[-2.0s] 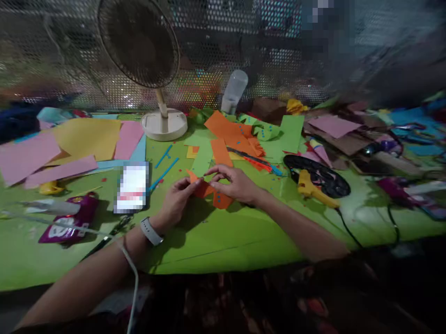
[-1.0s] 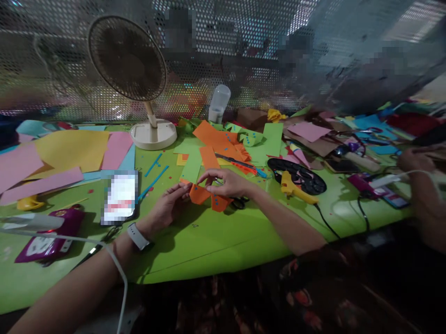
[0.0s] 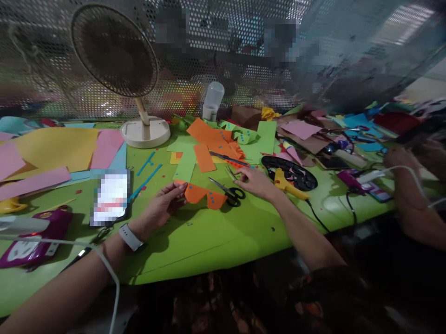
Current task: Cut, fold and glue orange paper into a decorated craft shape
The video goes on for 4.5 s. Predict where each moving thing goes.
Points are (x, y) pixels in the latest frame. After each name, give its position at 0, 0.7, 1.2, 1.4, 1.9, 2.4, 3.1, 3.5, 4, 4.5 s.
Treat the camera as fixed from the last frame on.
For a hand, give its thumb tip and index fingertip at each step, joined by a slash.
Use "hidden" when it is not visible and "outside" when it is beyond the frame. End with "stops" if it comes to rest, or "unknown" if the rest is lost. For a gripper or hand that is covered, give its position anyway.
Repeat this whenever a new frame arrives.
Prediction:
orange scalloped paper strip with blue dots: (202, 194) (202, 193) (202, 195) (201, 193) (197, 189) (192, 186) stops
yellow hot glue gun: (285, 185) (284, 185) (284, 184) (293, 175) (246, 158) (222, 183) (218, 186) stops
right hand: (235, 181)/(235, 177) (289, 190)/(290, 179) (289, 191)/(291, 179) (292, 184)/(296, 174) (238, 170)/(238, 169) (216, 194)/(220, 195) (211, 198)/(210, 194) (211, 200)/(210, 195) (211, 200)/(210, 196) (211, 200)/(207, 190)

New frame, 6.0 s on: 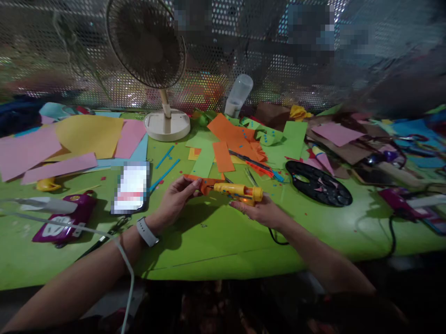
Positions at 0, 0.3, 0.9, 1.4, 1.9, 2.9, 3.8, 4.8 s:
orange scalloped paper strip with blue dots: (208, 185) (206, 182) (197, 167) (192, 162) (182, 155) (189, 162) (185, 158) (185, 160)
yellow hot glue gun: (238, 192) (264, 189) (309, 195) (311, 199) stops
metal tweezers: (251, 177) (251, 177) (251, 177) (251, 177) (254, 173) (255, 172) (230, 158) (227, 160)
left hand: (200, 182)/(198, 184) (197, 178)/(193, 179) (181, 163)/(178, 163) (174, 159)/(171, 161) (162, 153)/(160, 154) (170, 158)/(169, 160) (165, 155)/(162, 156) (163, 158)/(164, 158)
right hand: (230, 205)/(225, 197) (252, 199)/(254, 195) (311, 203)/(312, 194) (254, 181)/(259, 180) (252, 180)/(247, 173) (258, 165)/(259, 167) (220, 154)/(222, 157) (220, 158)/(218, 160)

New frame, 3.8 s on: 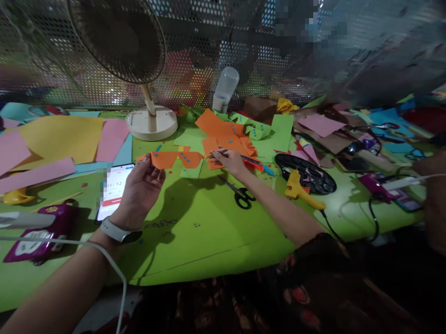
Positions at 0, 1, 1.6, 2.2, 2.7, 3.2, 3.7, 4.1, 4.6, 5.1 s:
orange scalloped paper strip with blue dots: (172, 159) (173, 160) (173, 160) (174, 160) (174, 161) (173, 162) (187, 172) (190, 175) stops
metal tweezers: (220, 155) (217, 157) (217, 157) (216, 159) (216, 158) (217, 157) (207, 161) (202, 168) stops
left hand: (151, 156)/(147, 158) (149, 159)/(149, 159) (150, 159)/(150, 159) (151, 159)/(151, 159) (152, 159)/(151, 159) (155, 158)/(154, 161) (173, 170)/(171, 170) (176, 172)/(175, 173) stops
right hand: (210, 151)/(211, 155) (209, 155)/(208, 158) (209, 156)/(208, 159) (209, 156)/(208, 160) (209, 155)/(208, 160) (213, 152)/(212, 157) (204, 162)/(202, 164) (200, 170)/(195, 169) stops

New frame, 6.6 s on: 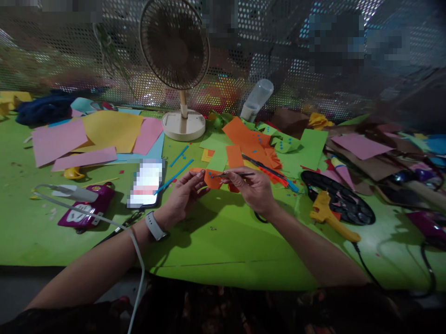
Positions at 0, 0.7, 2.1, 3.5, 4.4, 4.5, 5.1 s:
orange scalloped paper strip with blue dots: (215, 179) (215, 179) (216, 181) (218, 186) (226, 176) (225, 178) (213, 160)
metal tweezers: (235, 173) (235, 173) (235, 175) (230, 171) (242, 164) (241, 164) (271, 178)
left hand: (204, 173)/(201, 173) (204, 173)/(201, 174) (205, 175)/(202, 176) (215, 184)/(214, 184) (213, 182)/(214, 180) (216, 187)/(215, 183) (203, 170)/(201, 170)
right hand: (228, 178)/(221, 172) (227, 177)/(222, 174) (226, 177)/(222, 175) (219, 181)/(217, 178) (229, 171)/(225, 170) (227, 172)/(224, 171) (259, 181)/(254, 181)

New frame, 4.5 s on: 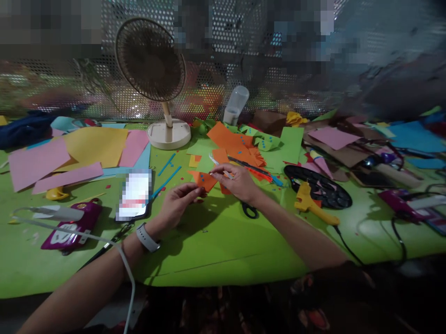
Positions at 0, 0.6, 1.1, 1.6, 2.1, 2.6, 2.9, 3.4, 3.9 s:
orange scalloped paper strip with blue dots: (211, 181) (198, 165) (191, 157) (188, 158) (188, 157) (190, 158) (198, 165) (203, 173) (204, 177)
yellow hot glue gun: (309, 203) (309, 203) (309, 203) (309, 203) (309, 201) (321, 186) (272, 171) (230, 189) (229, 191)
metal tweezers: (220, 166) (253, 177) (252, 183) (248, 186) stops
left hand: (203, 191)/(203, 187) (189, 176)/(187, 176) (182, 169)/(177, 170) (179, 167)/(175, 167) (178, 166)/(175, 166) (182, 167)/(180, 167) (190, 173)/(188, 173) (192, 183)/(193, 183) (195, 187)/(195, 186)
right hand: (212, 175)/(210, 175) (245, 181)/(241, 181) (253, 190)/(248, 187) (251, 185)/(252, 186) (319, 211)/(320, 196) (317, 200)/(319, 192) (265, 186)/(261, 182) (221, 203)/(221, 199) (221, 205)/(220, 199)

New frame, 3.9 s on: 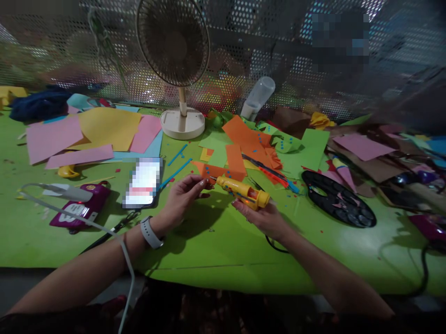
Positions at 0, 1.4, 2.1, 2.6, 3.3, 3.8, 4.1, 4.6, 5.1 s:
orange scalloped paper strip with blue dots: (217, 173) (216, 172) (215, 173) (215, 173) (201, 155) (199, 152) (198, 154) stops
yellow hot glue gun: (243, 192) (241, 192) (241, 193) (240, 193) (287, 204) (325, 212) (330, 217) stops
metal tweezers: (263, 188) (263, 188) (263, 188) (263, 188) (263, 188) (263, 188) (263, 188) (252, 178) (236, 181)
left hand: (207, 182)/(206, 182) (207, 184)/(206, 182) (207, 183)/(206, 182) (207, 184)/(207, 182) (190, 165)/(186, 165) stops
right hand: (233, 205)/(231, 198) (231, 205)/(230, 196) (231, 205)/(230, 195) (231, 206)/(229, 198) (290, 213)/(288, 202) (331, 211)/(332, 205) (259, 191)/(266, 191) (255, 182)/(250, 178) (226, 185)/(226, 187)

